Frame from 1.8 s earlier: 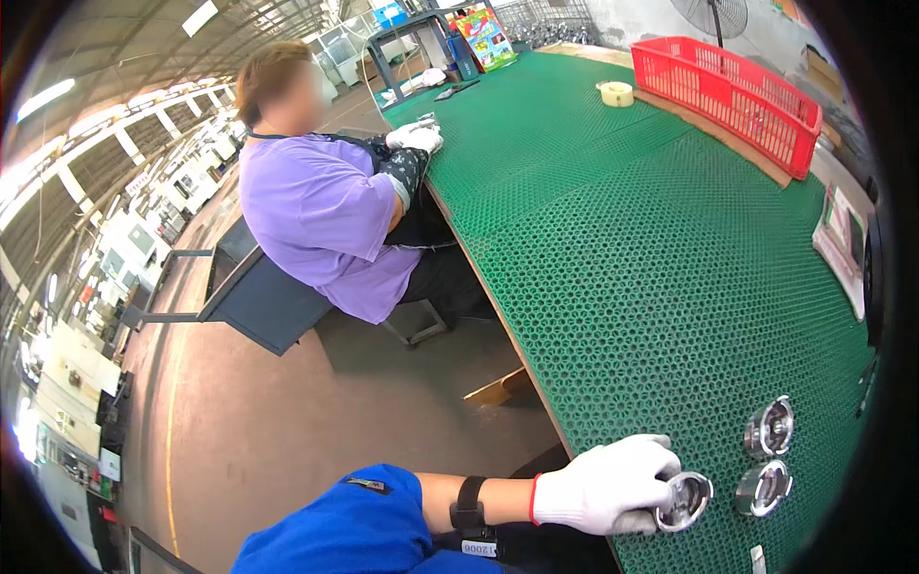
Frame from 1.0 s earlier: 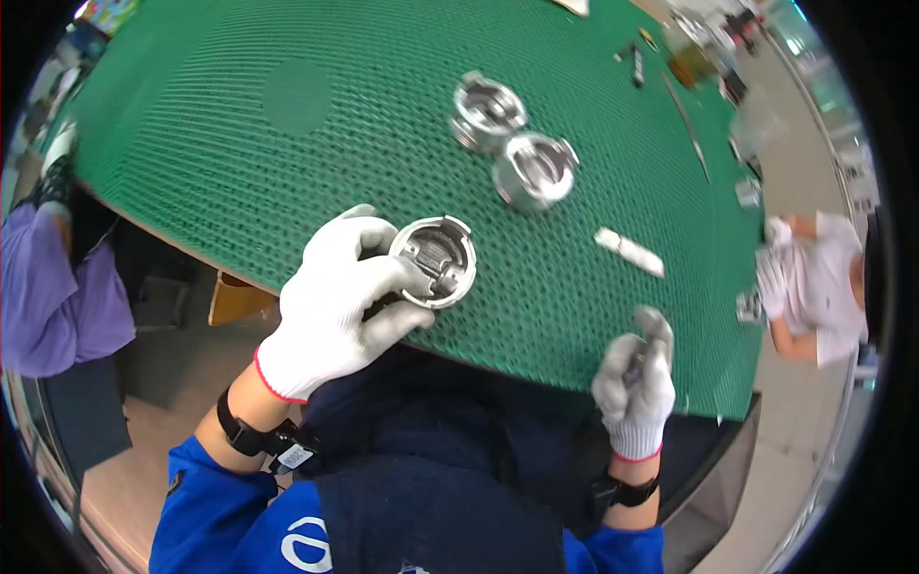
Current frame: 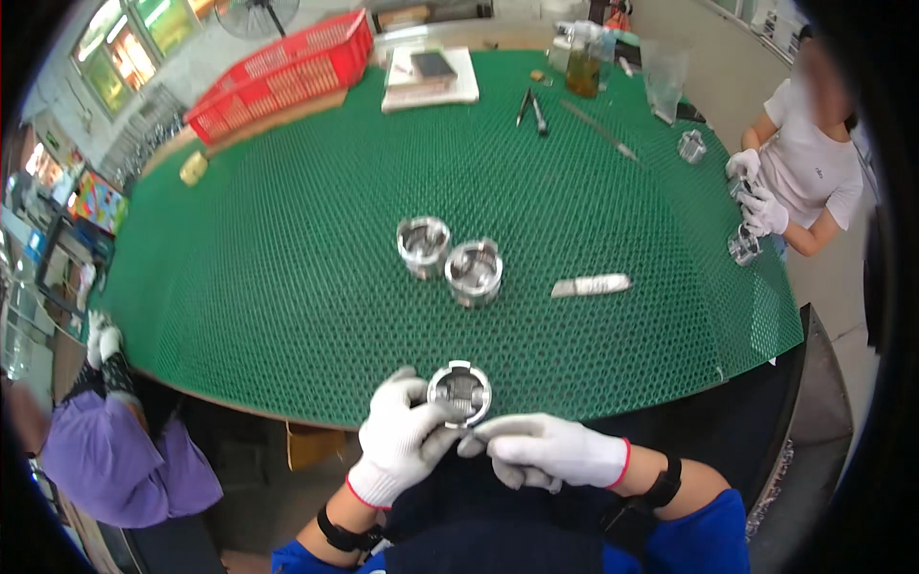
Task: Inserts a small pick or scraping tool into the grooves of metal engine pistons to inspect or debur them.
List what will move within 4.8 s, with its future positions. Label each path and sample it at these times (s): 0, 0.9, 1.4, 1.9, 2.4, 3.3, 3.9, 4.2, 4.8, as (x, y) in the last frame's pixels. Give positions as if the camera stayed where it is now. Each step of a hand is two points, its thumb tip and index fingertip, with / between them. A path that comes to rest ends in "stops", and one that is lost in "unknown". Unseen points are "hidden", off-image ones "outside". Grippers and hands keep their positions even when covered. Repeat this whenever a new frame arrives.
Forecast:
aluminum piston: (459, 395) (457, 373) (464, 372) (233, 297) (180, 283) stops
aluminum piston: (424, 247) (424, 247) (424, 247) (424, 247) (422, 244) (382, 358) stops
thin metal scraping tool: (471, 432) (497, 358) (501, 401) (551, 359) hidden hidden hidden hidden hidden
left hand: (460, 428)/(459, 408) (462, 409)/(458, 389) (475, 400)/(464, 379) (240, 322)/(218, 306) (396, 269)/(419, 244) (345, 338)/(333, 334) (353, 340)/(343, 333) (305, 354)/(296, 350) (341, 336)/(330, 331)
right hand: (496, 446)/(468, 443) (519, 373)/(513, 357) (513, 408)/(502, 389) (561, 373)/(541, 365) (566, 374)/(550, 361) (632, 386)/(618, 379) (632, 359)/(617, 352) (579, 382)/(551, 372) (624, 355)/(601, 332)

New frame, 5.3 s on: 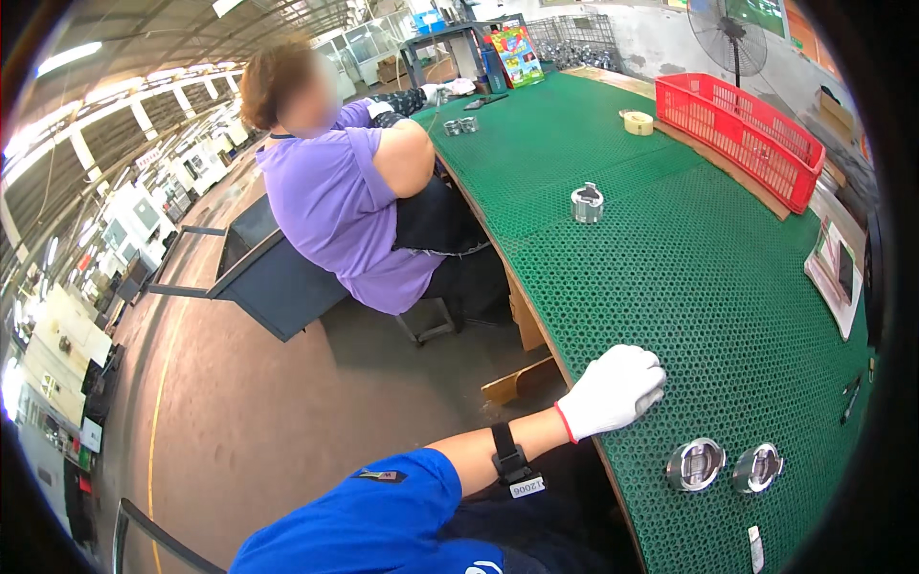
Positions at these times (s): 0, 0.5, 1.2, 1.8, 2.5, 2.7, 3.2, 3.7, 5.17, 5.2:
aluminum piston: (695, 465) (689, 458) (662, 496) (665, 498) (675, 495) (674, 494) (673, 423) (680, 294) stops
thin metal scraping tool: hidden outside (659, 535) (648, 536) outside (690, 516) (657, 541) (662, 543) hidden hidden
left hand: (660, 394)/(653, 386) (635, 489)/(684, 451) (615, 521)/(635, 506) (619, 524)/(638, 505) (629, 513)/(656, 497) (633, 518)/(652, 498) (638, 442)/(658, 426) (659, 562)/(691, 536) (636, 549)/(670, 552) (650, 539)/(685, 546)
right hand: outside outside (661, 556)/(669, 546) (646, 552)/(654, 535) outside/(681, 569) (687, 540)/(694, 530) (645, 561)/(644, 542) (656, 564)/(662, 540) unknown

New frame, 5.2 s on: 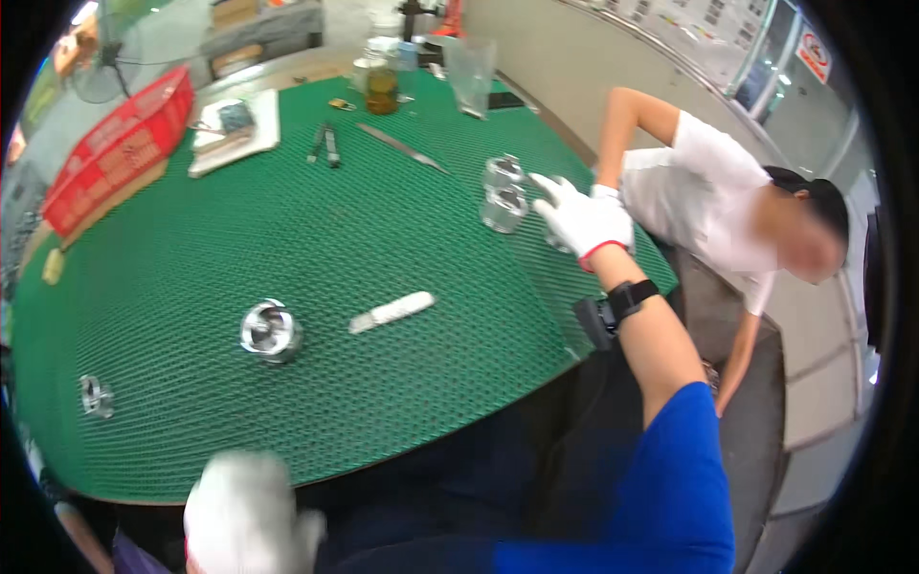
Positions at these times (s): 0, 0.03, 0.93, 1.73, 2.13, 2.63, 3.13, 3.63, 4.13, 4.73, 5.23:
aluminum piston: (270, 330) (270, 330) (301, 415) (310, 434) (311, 439) (309, 435) (299, 430) (308, 431) (111, 375) stops
aluminum piston: (504, 210) (504, 210) (525, 209) (303, 330) (298, 328) (298, 328) (298, 328) (298, 328) (298, 328) (314, 443) (322, 443)
aluminum piston: hidden hidden (507, 177) (259, 307) (246, 320) stops
thin metal scraping tool: hidden hidden hidden (272, 305) (388, 423) (342, 466) (419, 423) (358, 453) (450, 379) (352, 436) (369, 415)
left hand: (303, 494)/(297, 474) (300, 475)/(296, 455) (302, 451)/(294, 431) (334, 468)/(315, 446) (333, 476)/(315, 455) (336, 476)/(316, 453) (341, 473)/(312, 431) (334, 470)/(316, 450) (247, 412)/(232, 352) (333, 488)/(313, 460) (333, 492)/(314, 458)
right hand: (548, 206)/(542, 179) (548, 206)/(542, 177) (532, 188)/(525, 184) (295, 301)/(282, 295) (416, 426)/(375, 418) (365, 472)/(333, 454) (428, 440)/(409, 420) (385, 464)/(360, 447) (446, 376)/(428, 364) (378, 435)/(351, 426) (389, 420)/(363, 412)

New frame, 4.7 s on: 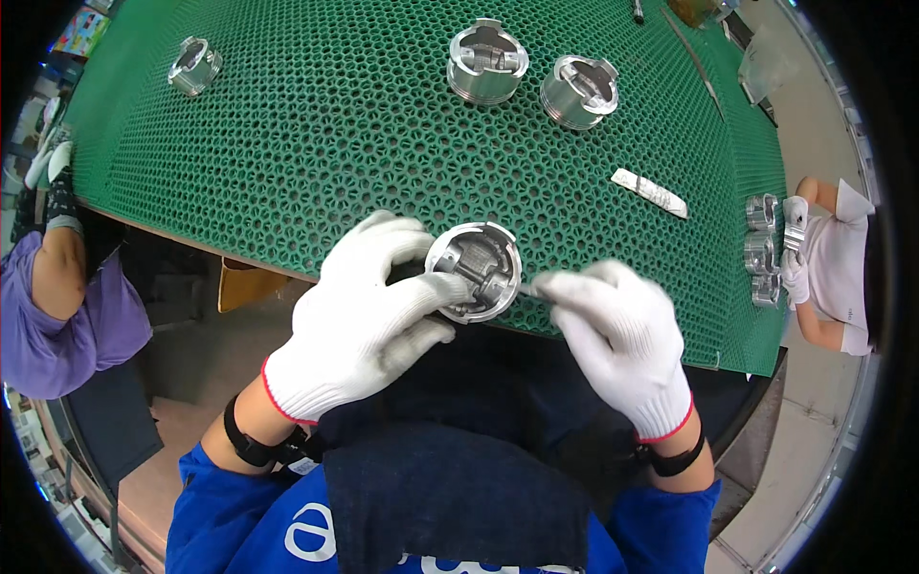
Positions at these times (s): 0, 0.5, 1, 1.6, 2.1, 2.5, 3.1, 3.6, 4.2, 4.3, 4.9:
aluminum piston: (472, 271) (483, 277) (472, 243) (270, 124) (181, 102) (181, 102) (181, 102) (181, 102) (181, 102) hidden hidden
aluminum piston: (487, 63) (487, 63) (487, 63) (487, 63) (487, 63) (487, 63) (456, 229) (442, 260) (455, 222) (460, 235) (273, 111)
thin metal scraping tool: (528, 290) (579, 283) (559, 279) (585, 273) (618, 274) (593, 260) (600, 271) (476, 308) (575, 292) (547, 265) (574, 270)
left hand: (449, 339)/(457, 293) (443, 344)/(450, 287) (448, 303)/(465, 263) (282, 183)/(266, 144) outside/(636, 557) outside (424, 277)/(446, 238) (434, 317)/(427, 285) (435, 294)/(452, 248) (432, 296)/(444, 259) (268, 167)/(253, 124)
right hand: (560, 309)/(543, 279) (595, 304)/(581, 275) (582, 296)/(567, 263) (595, 294)/(584, 258) (618, 289)/(618, 250) (599, 287)/(600, 249) (601, 296)/(603, 257) (516, 328)/(499, 293) (589, 317)/(575, 273) (572, 292)/(555, 252) (582, 302)/(574, 259)

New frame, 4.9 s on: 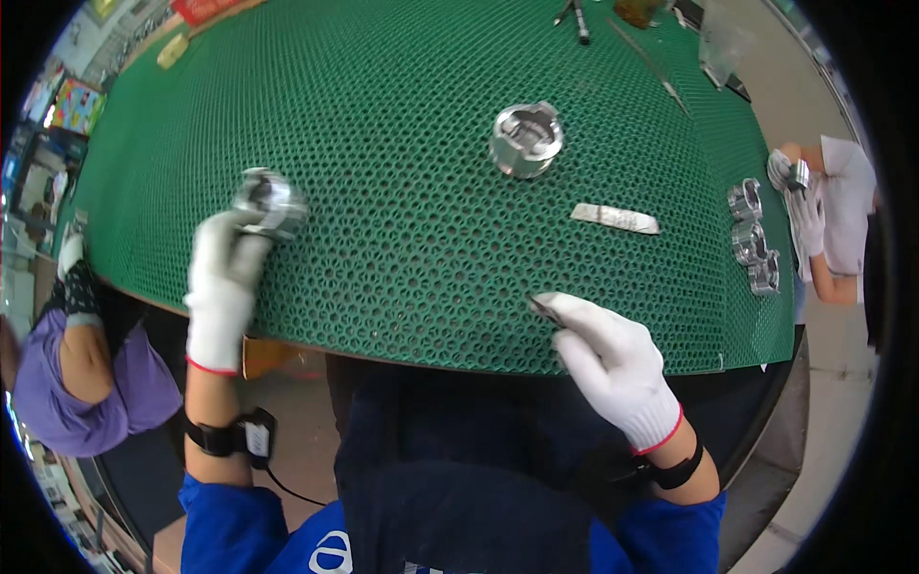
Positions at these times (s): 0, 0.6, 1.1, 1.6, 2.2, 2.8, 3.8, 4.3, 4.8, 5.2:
aluminum piston: (270, 204) (198, 165) stops
aluminum piston: (526, 139) (515, 152) (441, 324) (448, 312) (434, 286) (243, 203) (232, 212) stops
thin metal scraping tool: (546, 311) (575, 322) (500, 312) (545, 325) (485, 279) (645, 286) (556, 339) (787, 308) (799, 325) (794, 319)
blade with white taped handle: (615, 218) (615, 218) (615, 218) (615, 218) (615, 218) (615, 218) (553, 389) (784, 309) (798, 304) (793, 294)
left hand: (274, 250)/(255, 215) (491, 193)/(497, 167) (445, 376)/(435, 343) (441, 366)/(423, 307) (426, 345)/(427, 316) (251, 227)/(229, 197) outside/(636, 34) (790, 99)/(779, 121) (770, 124)/(793, 159) (769, 126)/(795, 164)
right hand: (558, 340)/(544, 302) (577, 349)/(568, 313) (538, 332)/(521, 306) (558, 355)/(542, 320) (515, 311)/(506, 292) (634, 291)/(633, 252) (513, 411)/(492, 381) (765, 325)/(749, 303) (791, 313)/(779, 310) (789, 301)/(777, 301)

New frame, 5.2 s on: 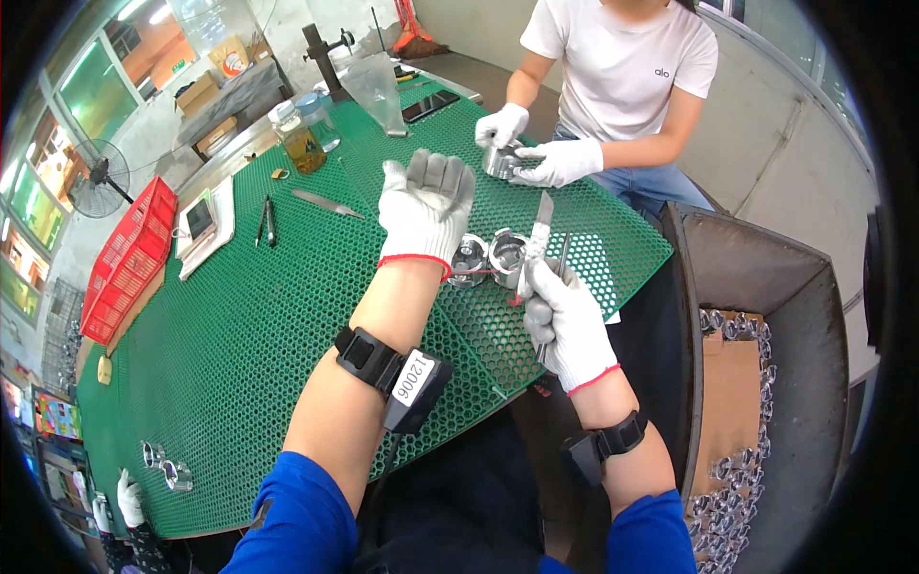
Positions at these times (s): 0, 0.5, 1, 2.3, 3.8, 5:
thin metal scraping tool: (563, 258) (564, 252) (562, 255) (534, 377) (429, 329) (409, 332)
blade with white taped handle: (537, 241) (539, 230) (540, 230) (474, 210) stops
left hand: (379, 156)/(419, 150) (381, 169)/(415, 166) (377, 168)/(412, 158) (390, 165)/(432, 146) (373, 163)/(416, 151) (357, 170)/(400, 154)
right hand: (530, 259)/(519, 274) (532, 253)/(527, 264) (536, 251)/(527, 268) (552, 294)/(542, 296) (427, 339)/(430, 324) (414, 346)/(414, 327)

